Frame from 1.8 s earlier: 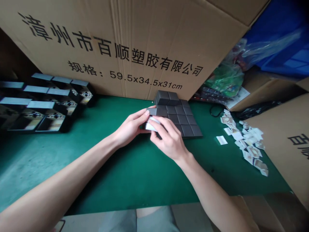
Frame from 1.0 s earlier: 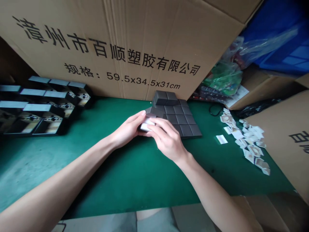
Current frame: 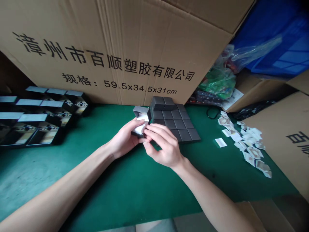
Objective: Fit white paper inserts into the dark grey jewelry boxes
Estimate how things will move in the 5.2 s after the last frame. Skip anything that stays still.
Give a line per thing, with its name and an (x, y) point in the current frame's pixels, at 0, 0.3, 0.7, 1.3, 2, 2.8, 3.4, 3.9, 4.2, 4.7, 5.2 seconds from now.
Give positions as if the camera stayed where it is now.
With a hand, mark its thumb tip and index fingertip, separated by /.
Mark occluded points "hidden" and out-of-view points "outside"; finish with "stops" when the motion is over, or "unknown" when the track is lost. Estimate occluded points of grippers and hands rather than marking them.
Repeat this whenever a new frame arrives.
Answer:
dark grey hinged jewelry box: (141, 121) (142, 122) (143, 124) (144, 125) (144, 124) (142, 125) (142, 124) (145, 125) (146, 126) (138, 118) (139, 117)
left hand: (145, 121)/(145, 126) (147, 123)/(146, 126) (149, 124)/(145, 128) (151, 126)/(146, 130) (152, 125)/(148, 128) (148, 127)/(147, 126) (150, 124)/(149, 125) (147, 123)/(149, 123) (150, 133)/(150, 118) (148, 132)/(142, 117) (147, 128)/(142, 117)
right hand: (146, 141)/(142, 134) (147, 142)/(143, 134) (147, 142)/(143, 138) (147, 143)/(144, 142) (148, 143)/(145, 140) (149, 141)/(143, 139) (152, 139)/(146, 138) (152, 137)/(147, 139) (153, 137)/(148, 139) (161, 133)/(152, 128) (159, 134)/(149, 130)

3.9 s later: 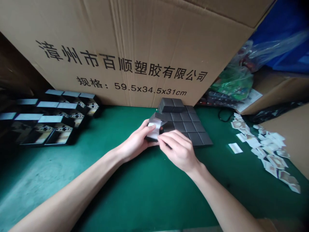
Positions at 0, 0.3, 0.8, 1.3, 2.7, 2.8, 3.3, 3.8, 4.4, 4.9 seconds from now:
dark grey hinged jewelry box: (154, 128) (155, 128) (148, 120) (148, 119) (150, 123) stops
white ridged cushion insert: (154, 130) (154, 129) (147, 124) (147, 124) (149, 127) (148, 127) (149, 127) stops
left hand: (157, 125)/(158, 125) (160, 136)/(159, 121) (157, 135)/(151, 119) (156, 130)/(151, 119) (152, 123)/(154, 122) (155, 125)/(154, 123) (158, 129)/(154, 125) (156, 128)/(155, 123) stops
right hand: (161, 140)/(156, 142) (162, 140)/(157, 143) (171, 137)/(161, 131) (169, 138)/(159, 133) (177, 157)/(162, 161) (185, 133)/(173, 138) (188, 131)/(178, 136) (240, 142)/(231, 134) (245, 139)/(252, 134) (242, 133)/(244, 129)

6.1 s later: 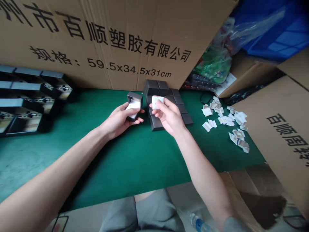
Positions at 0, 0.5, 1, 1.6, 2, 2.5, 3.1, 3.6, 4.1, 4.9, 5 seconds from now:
dark grey hinged jewelry box: (134, 105) (137, 107) (136, 108) (138, 106) (140, 107) (141, 107) (142, 109) (141, 111) (143, 113) (146, 115) (146, 115)
white ridged cushion insert: (133, 108) (136, 110) (136, 111) (137, 108) (139, 110) (140, 111) (141, 114) (139, 116) (138, 119) stops
white paper lid insert: (157, 102) (156, 105) (155, 109) (150, 107) (144, 107) (144, 107) (143, 107) (142, 108) (146, 109) (146, 114) (146, 114)
left hand: (140, 110)/(140, 106) (141, 112)/(141, 107) (142, 112)/(141, 108) (142, 120)/(136, 96) (146, 121)/(137, 99) (148, 124)/(138, 100) (149, 127)/(141, 102) (145, 128)/(140, 103) (139, 130)/(141, 105) (140, 131)/(149, 104) (140, 131)/(149, 105)
right hand: (156, 100)/(154, 100) (154, 106)/(159, 103) (155, 106)/(160, 102) (153, 106)/(154, 103) (151, 109)/(149, 107) (150, 113)/(143, 110) (150, 112)/(142, 110) (150, 112)/(143, 111) (149, 110)/(149, 103) (150, 109)/(151, 108) (150, 109)/(152, 109)

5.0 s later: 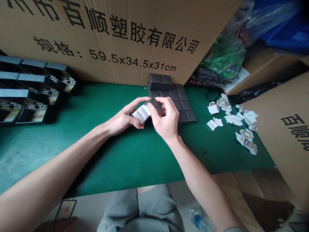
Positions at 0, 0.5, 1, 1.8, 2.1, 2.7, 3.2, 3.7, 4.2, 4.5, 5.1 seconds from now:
dark grey hinged jewelry box: (146, 110) (149, 106) (152, 100) (152, 108) (150, 108) (152, 109) (154, 111) (155, 109) (155, 110) (155, 111) (154, 113)
white ridged cushion insert: (140, 115) (144, 109) (149, 100) hidden hidden (149, 109) (152, 115) (153, 115) (154, 114) (153, 116) (152, 117)
white paper lid insert: (147, 108) (154, 103) (158, 101) (159, 106) (156, 106) (155, 106) (158, 107) (158, 104) stops
left hand: (140, 126)/(150, 100) (143, 123)/(149, 94) (146, 107)/(148, 99) (153, 117)/(147, 104) (151, 113)/(144, 106) (154, 118)/(141, 118) (156, 126)/(142, 121) (156, 128)/(148, 118) (158, 126)/(150, 120) (157, 126)/(151, 123) (156, 123)/(149, 127)
right hand: (151, 104)/(153, 104) (156, 102)/(158, 97) (155, 101)/(156, 94) (154, 104)/(154, 102) (155, 103)/(153, 97) (159, 102)/(158, 93) (160, 101)/(161, 94) (159, 97)/(164, 90) (163, 99)/(159, 90) (161, 100)/(158, 94) (161, 101)/(158, 96)

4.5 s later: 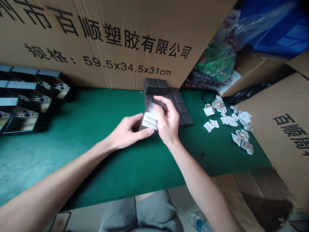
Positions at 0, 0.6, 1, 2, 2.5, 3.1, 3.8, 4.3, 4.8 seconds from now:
left hand: (154, 131)/(148, 127) (152, 128)/(146, 131) (152, 129)/(146, 132) stops

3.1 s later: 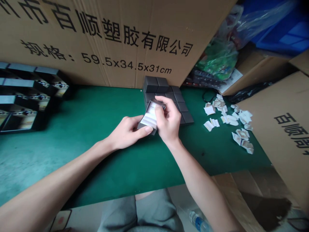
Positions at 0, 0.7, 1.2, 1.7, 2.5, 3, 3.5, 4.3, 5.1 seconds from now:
dark grey hinged jewelry box: (151, 117) (151, 117) (151, 118) (151, 118) (147, 107) (143, 113) (140, 111) (138, 113) (138, 113)
white ridged cushion insert: (148, 121) (149, 122) (149, 122) (149, 122) (141, 109) (136, 110) (134, 110) (131, 110) (131, 110)
white paper lid insert: (153, 108) (153, 109) (153, 109) (153, 109) (152, 102) (153, 111) (150, 109) (149, 111) (147, 110)
left hand: (153, 128)/(144, 131) (153, 128)/(143, 131) (155, 128)/(143, 132) (154, 128)/(143, 131) (145, 111)/(142, 113) (132, 97)/(143, 124) unknown
right hand: (158, 106)/(156, 100) (158, 107)/(156, 100) (159, 107)/(155, 100) (158, 106)/(155, 100) (165, 98)/(155, 96) (163, 93)/(140, 109) (160, 93)/(138, 109) (154, 98)/(143, 120) (155, 98)/(145, 116)

